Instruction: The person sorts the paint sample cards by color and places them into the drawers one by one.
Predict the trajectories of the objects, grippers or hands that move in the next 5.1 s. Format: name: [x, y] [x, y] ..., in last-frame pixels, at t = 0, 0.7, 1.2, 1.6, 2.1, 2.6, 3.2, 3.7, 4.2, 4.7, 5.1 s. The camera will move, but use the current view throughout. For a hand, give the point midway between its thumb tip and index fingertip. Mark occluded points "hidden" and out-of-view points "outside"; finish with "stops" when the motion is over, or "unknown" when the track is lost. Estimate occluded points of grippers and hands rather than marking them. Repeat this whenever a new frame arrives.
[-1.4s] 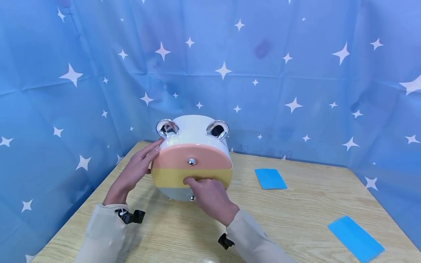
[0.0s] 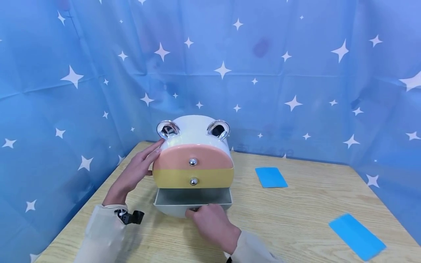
grey-green drawer: [193, 202] [194, 214] stops
blue paint sample card: [271, 177] [271, 177] [271, 177] [271, 177] [271, 177] [267, 176] [267, 176] [256, 190] [245, 202] [236, 205] [221, 208]
right hand: [201, 217] [203, 242] [203, 255] [251, 184] [272, 178] [274, 179] [272, 180] [262, 195] [253, 209] [242, 213] [227, 215]

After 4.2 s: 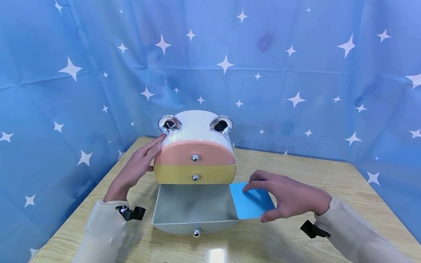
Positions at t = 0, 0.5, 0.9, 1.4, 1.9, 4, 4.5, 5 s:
blue paint sample card: [252, 201] [242, 204] [227, 207] [217, 205] [212, 204] [198, 208] stops
blue paint sample card: [364, 233] [364, 233] [364, 233] [364, 233] [364, 233] [364, 233] [372, 242] [365, 240]
right hand: [256, 207] [245, 210] [230, 212] [220, 211] [214, 210] [355, 234] [363, 235] unknown

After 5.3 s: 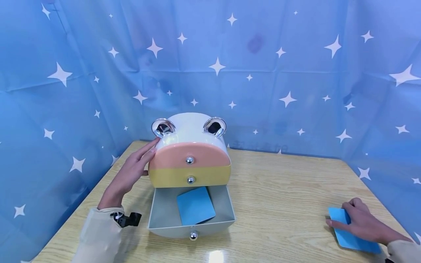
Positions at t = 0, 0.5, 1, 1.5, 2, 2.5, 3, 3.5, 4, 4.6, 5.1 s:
grey-green drawer: [191, 213] [191, 213] [191, 213] [191, 213] [191, 213] [191, 213] [191, 213] [191, 213] [191, 213] [192, 206] [190, 196]
blue paint sample card: [351, 232] [330, 224] [283, 218] [248, 217] [216, 220] [202, 220] [193, 211] [191, 207] [191, 207] [191, 207] hidden
right hand: [342, 218] [312, 208] [265, 202] [234, 204] [202, 211] [187, 213] [191, 214] [195, 239] [197, 247] [198, 223] [194, 206]

